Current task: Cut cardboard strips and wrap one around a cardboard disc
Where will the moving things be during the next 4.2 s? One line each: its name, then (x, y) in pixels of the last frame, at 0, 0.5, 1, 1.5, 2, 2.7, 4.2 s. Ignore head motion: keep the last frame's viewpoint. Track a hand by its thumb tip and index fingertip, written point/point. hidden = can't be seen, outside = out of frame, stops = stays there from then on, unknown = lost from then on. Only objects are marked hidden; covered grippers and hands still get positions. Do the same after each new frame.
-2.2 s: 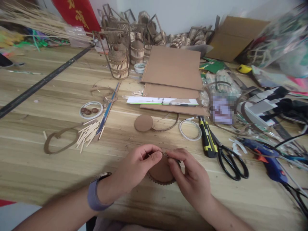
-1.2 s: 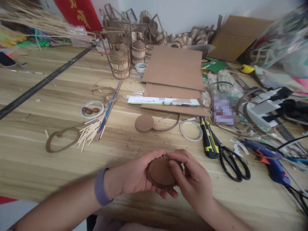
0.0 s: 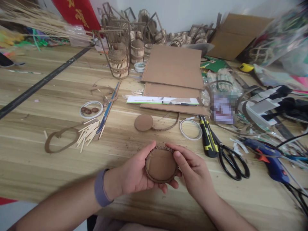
cardboard disc with corrugated strip rim: (161, 165) (159, 174) (152, 163) (151, 160) (148, 149) (148, 148) (152, 156)
black-handled scissors: (228, 155) (228, 155) (237, 159) (242, 161) (193, 185) (191, 179) (183, 179)
left hand: (155, 141)/(181, 163) (164, 149)/(183, 171) (152, 146)/(170, 155) (150, 142)/(168, 150) (151, 142)/(160, 139) (153, 145)/(158, 138) (158, 160)/(164, 139)
right hand: (174, 152)/(164, 147) (170, 160)/(160, 151) (201, 145)/(198, 144) (240, 165)/(244, 158) (177, 187)/(166, 166) (168, 182)/(165, 173) (170, 185)/(171, 170)

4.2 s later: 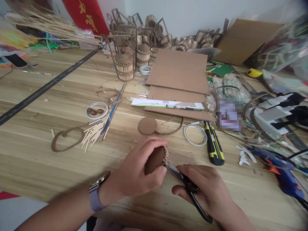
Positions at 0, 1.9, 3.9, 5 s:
cardboard disc with corrugated strip rim: (156, 160) (157, 169) (159, 167) (156, 158)
black-handled scissors: (189, 187) (255, 192) (257, 198) (200, 192)
left hand: (163, 165)/(168, 144) (160, 169)/(177, 160) (165, 160)/(176, 158) (167, 164)/(166, 139)
right hand: (174, 192)/(175, 176) (247, 180)/(247, 170) (258, 195)/(253, 177) (179, 195)/(179, 188)

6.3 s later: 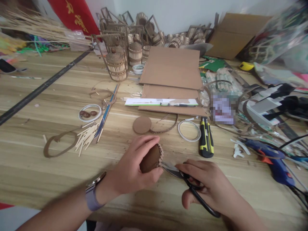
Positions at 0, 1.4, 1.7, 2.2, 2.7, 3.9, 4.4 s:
right hand: (176, 202)/(174, 173) (182, 211)/(175, 174) (180, 207)/(176, 172) (176, 205)/(174, 170) (174, 200)/(174, 169) (174, 196)/(176, 173) (173, 191)/(179, 179)

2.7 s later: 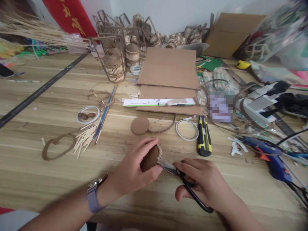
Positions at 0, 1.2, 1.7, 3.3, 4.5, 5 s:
cardboard disc with corrugated strip rim: (151, 159) (151, 161) (151, 160) (147, 159) (142, 163) (142, 163)
black-handled scissors: (188, 182) (187, 186) (188, 187) (249, 167) (180, 158) (195, 160)
left hand: (160, 167)/(160, 140) (159, 168)/(159, 142) (158, 167)/(160, 142) (152, 171)/(164, 147) (153, 148)/(152, 154) (138, 136)/(139, 148)
right hand: (172, 200)/(172, 169) (171, 195)/(174, 172) (171, 191)/(177, 178) (230, 164)/(237, 156) (176, 156)/(172, 148) (195, 163)/(189, 149)

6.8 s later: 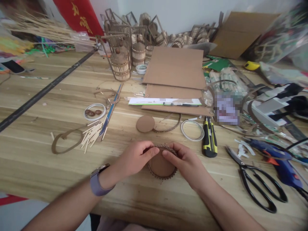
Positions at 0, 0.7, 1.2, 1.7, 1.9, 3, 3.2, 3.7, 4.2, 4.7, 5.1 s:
cardboard disc with corrugated strip rim: (162, 163) (161, 162) (162, 162) (163, 160) (159, 155) (154, 159) (155, 159) (153, 160) (152, 159) (152, 163) (151, 168)
left hand: (158, 148)/(151, 157) (155, 145)/(152, 155) (155, 143)/(151, 155) (168, 168)/(165, 137) (161, 162)/(160, 134) (149, 135)/(145, 151) (150, 135)/(146, 151) (150, 136)/(148, 151) (159, 148)/(159, 146) (163, 151)/(161, 149) (165, 157)/(160, 157)
right hand: (161, 151)/(163, 154) (162, 149)/(165, 155) (164, 149)/(171, 148) (164, 150)/(168, 146) (169, 145)/(165, 151) (166, 150)/(165, 154) (167, 150)/(163, 151) (166, 151)/(157, 142) (165, 153)/(158, 143) (166, 156)/(166, 142) (168, 153)/(166, 145)

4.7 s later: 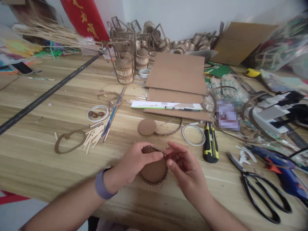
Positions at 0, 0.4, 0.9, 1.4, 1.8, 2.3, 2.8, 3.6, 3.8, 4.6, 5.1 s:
cardboard disc with corrugated strip rim: (153, 166) (152, 172) (152, 178) (151, 178) (151, 178) (151, 177) (157, 163) (162, 165) (163, 163) (162, 167) (166, 168)
left hand: (164, 154)/(163, 153) (166, 161)/(161, 160) (168, 171)/(163, 166) (169, 171)/(162, 165) (168, 172)/(162, 167) (169, 171)/(161, 166) (161, 150)/(162, 149) (166, 156)/(166, 152) (167, 156)/(166, 153) (167, 155)/(166, 159) (160, 156)/(157, 165)
right hand: (168, 159)/(167, 145) (169, 157)/(168, 148) (166, 163)/(165, 157) (168, 165)/(166, 163) (168, 165)/(166, 165) (168, 165)/(167, 167) (167, 153)/(166, 146) (170, 152)/(167, 146) (171, 151)/(168, 144) (169, 155)/(167, 142) (168, 154)/(171, 146)

